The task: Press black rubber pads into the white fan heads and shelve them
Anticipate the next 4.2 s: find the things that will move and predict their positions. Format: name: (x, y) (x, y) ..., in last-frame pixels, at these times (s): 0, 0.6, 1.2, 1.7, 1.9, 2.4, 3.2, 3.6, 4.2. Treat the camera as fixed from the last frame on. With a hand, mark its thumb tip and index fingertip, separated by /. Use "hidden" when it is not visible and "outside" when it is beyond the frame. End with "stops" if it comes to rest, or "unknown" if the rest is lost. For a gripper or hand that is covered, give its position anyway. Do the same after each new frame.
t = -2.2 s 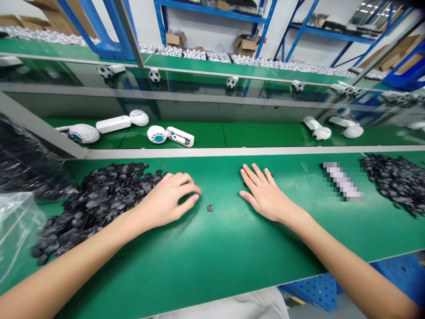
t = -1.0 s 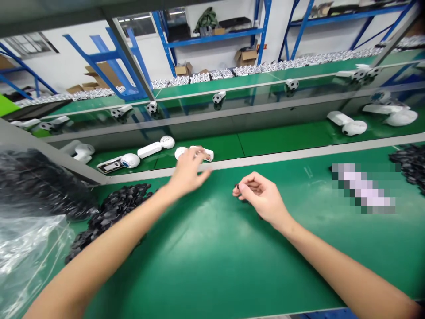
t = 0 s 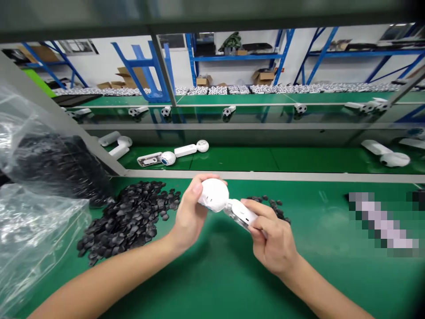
white handheld fan: (226, 204) (228, 205) (231, 212) (209, 219) (215, 226) (217, 230) (209, 231) (213, 217) (227, 209)
black rubber pad: hidden hidden hidden hidden hidden hidden hidden (233, 203) (232, 214)
left hand: (203, 182)/(219, 179) (223, 159)/(235, 182) (219, 210)/(226, 179) (211, 191)/(214, 191) (218, 198)/(220, 194) (231, 216)/(223, 196) (227, 207)/(224, 198) (215, 193)/(218, 183) (234, 232)/(226, 188)
right hand: (253, 227)/(251, 226) (249, 228)/(246, 227) (252, 206)/(250, 214) (232, 212)/(228, 211) (224, 215)/(225, 216) (225, 214)/(230, 218) (251, 198)/(249, 197) (234, 203)/(235, 204) (222, 218)/(238, 223)

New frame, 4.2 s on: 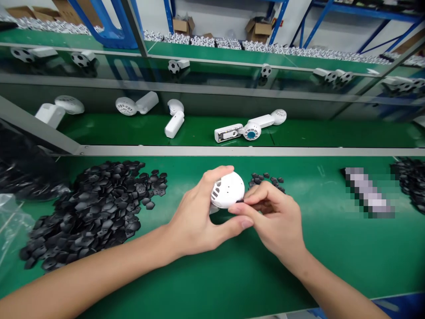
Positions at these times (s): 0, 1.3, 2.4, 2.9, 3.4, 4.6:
white handheld fan: (226, 191) (213, 192) (221, 182) (221, 185) (214, 184) (221, 185)
left hand: (243, 222)/(231, 169) (225, 213)/(223, 172) (240, 222)/(229, 175) (243, 221)/(231, 180) (227, 204)/(223, 178) (223, 207)/(233, 198)
right hand: (228, 209)/(247, 212) (258, 182)/(259, 182) (232, 208)/(237, 211) (229, 210)/(237, 216) (264, 181)/(256, 183) (234, 209)/(231, 207)

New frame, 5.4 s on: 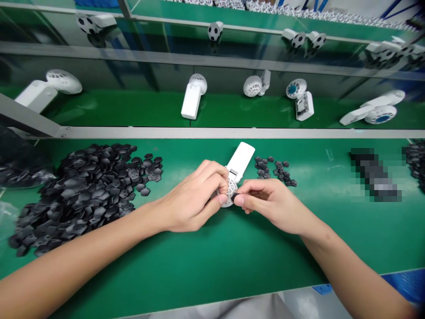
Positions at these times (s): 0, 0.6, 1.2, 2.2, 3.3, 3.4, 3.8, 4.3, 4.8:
white handheld fan: (235, 173) (231, 173) (229, 160) (223, 156) (204, 142) (200, 141) (210, 148) (233, 161) (243, 184)
black rubber pad: hidden (260, 164) (235, 198) hidden hidden hidden hidden hidden hidden
black rubber pad: hidden hidden hidden hidden hidden hidden (234, 184) (226, 191) hidden
left hand: (224, 197)/(224, 198) (229, 200)/(223, 176) (233, 208)/(230, 175) (223, 190)/(225, 179) (218, 184)/(195, 133) (219, 184)/(201, 139) (224, 191)/(221, 168) (225, 200)/(228, 178) (238, 206)/(235, 183)
right hand: (234, 202)/(235, 206) (259, 166)/(258, 176) (235, 206)/(240, 206) (263, 163)/(253, 163) (263, 165)/(259, 168) (265, 163)/(261, 165) (235, 185)/(238, 187) (225, 193)/(229, 191) (222, 197)/(226, 198)

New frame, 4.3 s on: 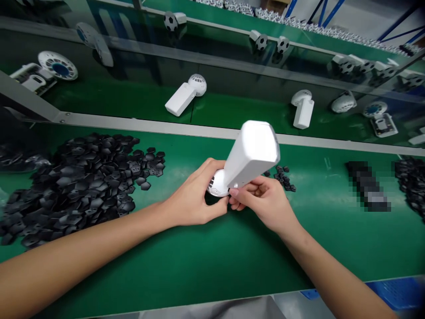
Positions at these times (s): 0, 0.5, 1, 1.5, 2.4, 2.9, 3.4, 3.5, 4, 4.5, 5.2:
white handheld fan: (242, 161) (252, 185) (202, 83) (223, 96) stops
white handheld fan: (185, 95) (185, 95) (185, 95) (185, 95) (243, 207) (212, 191) (216, 196) (217, 197) (217, 198) (219, 201) (215, 197)
left hand: (227, 199)/(232, 178) (240, 206)/(240, 183) (211, 129)/(201, 119) (234, 98)/(219, 73) (251, 215)/(247, 207) (224, 170)/(217, 156) unknown
right hand: (229, 193)/(233, 191) (225, 197)/(229, 198) (271, 161)/(255, 172) (258, 168)/(254, 169) (283, 162)/(259, 160) (257, 165)/(251, 169) (237, 183)/(236, 181) (236, 181)/(237, 180) (237, 182)/(238, 185) (239, 183)/(241, 189) (260, 165)/(257, 163)

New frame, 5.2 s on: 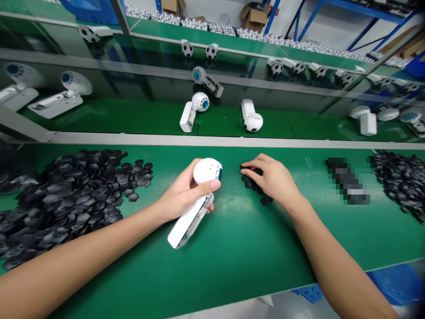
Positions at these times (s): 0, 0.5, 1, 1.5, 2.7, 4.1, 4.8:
white handheld fan: (197, 201) (210, 174) (216, 183) (206, 174) (214, 173) (209, 169) (203, 165)
left hand: (224, 183)/(214, 171) (218, 188)/(214, 152) (230, 210)/(223, 160) (224, 189)/(217, 162) (223, 208)/(221, 164) (222, 188)/(216, 163) (218, 188)/(212, 166)
right hand: (245, 169)/(243, 167) (231, 193)/(234, 193) (222, 199)/(232, 205) (257, 170)/(252, 172) (225, 202)/(230, 204) (259, 167)/(253, 166) (252, 168)/(248, 170)

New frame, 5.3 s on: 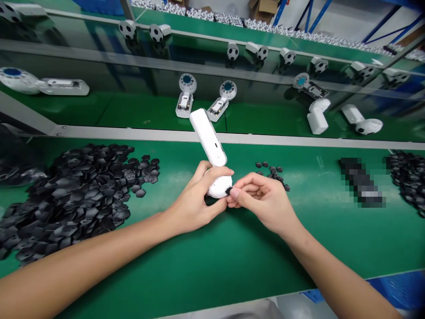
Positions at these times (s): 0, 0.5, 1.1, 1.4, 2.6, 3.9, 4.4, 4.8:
white handheld fan: (212, 156) (213, 155) (218, 162) (219, 168) (232, 162) (294, 234) (283, 76) (309, 87)
white handheld fan: (43, 84) (43, 84) (43, 84) (43, 84) (43, 84) (43, 84) (43, 84) (203, 85)
left hand: (226, 197)/(233, 174) (239, 210)/(234, 179) (232, 193)/(230, 182) (225, 190)/(225, 187) (226, 202)/(231, 181) (249, 219)/(251, 193) (247, 108)/(236, 97) (193, 79)/(180, 69)
right hand: (231, 192)/(234, 193) (223, 199)/(235, 204) (252, 172)/(244, 180) (265, 162)/(261, 160) (227, 199)/(235, 204) unknown

